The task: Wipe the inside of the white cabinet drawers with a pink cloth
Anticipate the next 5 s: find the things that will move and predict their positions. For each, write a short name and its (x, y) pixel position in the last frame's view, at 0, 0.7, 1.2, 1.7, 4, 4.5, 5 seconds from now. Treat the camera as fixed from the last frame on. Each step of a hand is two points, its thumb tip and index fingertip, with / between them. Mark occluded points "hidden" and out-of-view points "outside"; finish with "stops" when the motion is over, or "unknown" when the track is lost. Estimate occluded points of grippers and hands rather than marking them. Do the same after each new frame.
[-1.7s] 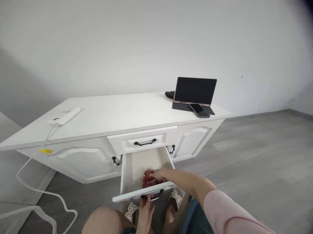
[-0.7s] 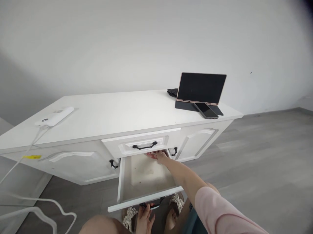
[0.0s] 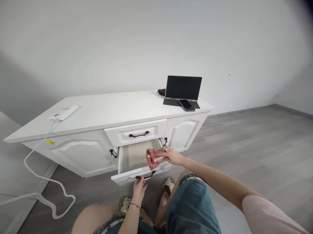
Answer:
pink cloth: (154, 158) (143, 170) (116, 176) (134, 171) hidden (169, 162) hidden
white drawer with black handle: (142, 171) (141, 168) hidden hidden (143, 167) (142, 167) (142, 156)
left hand: (144, 177)/(140, 180) (138, 174)/(139, 175) unknown
right hand: (164, 158)/(155, 156) (149, 170)/(143, 171) (121, 181)/(118, 180) (138, 176)/(134, 174) unknown

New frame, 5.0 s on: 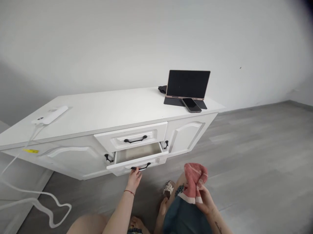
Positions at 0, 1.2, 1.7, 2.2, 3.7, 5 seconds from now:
pink cloth: hidden (177, 181) (167, 191) (148, 212) (143, 224) outside
white drawer with black handle: (139, 163) (137, 155) stops

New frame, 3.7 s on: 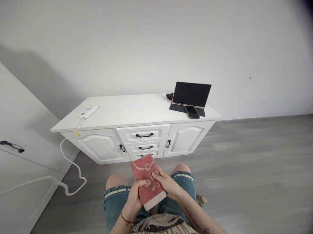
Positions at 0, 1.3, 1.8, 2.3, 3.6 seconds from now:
pink cloth: (148, 181) (147, 188) (157, 172) (153, 173) (171, 183)
right hand: (152, 172)/(149, 169) (152, 175)/(149, 174) (163, 160)/(160, 159) (155, 162)/(153, 160) (173, 174)/(169, 176)

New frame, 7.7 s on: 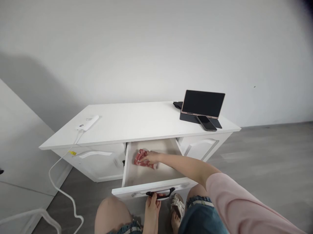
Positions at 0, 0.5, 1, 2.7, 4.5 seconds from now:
pink cloth: (145, 159) (149, 154) (153, 150) hidden (145, 186)
left hand: (156, 192)/(155, 194) (156, 191)/(155, 195) (156, 192)/(154, 195) (157, 193)/(155, 194) (155, 191)/(155, 188)

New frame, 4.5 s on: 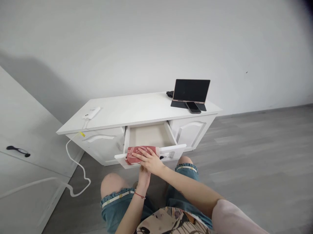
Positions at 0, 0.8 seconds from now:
pink cloth: (139, 155) (174, 154)
right hand: (141, 165)/(136, 162) (175, 160)/(171, 158)

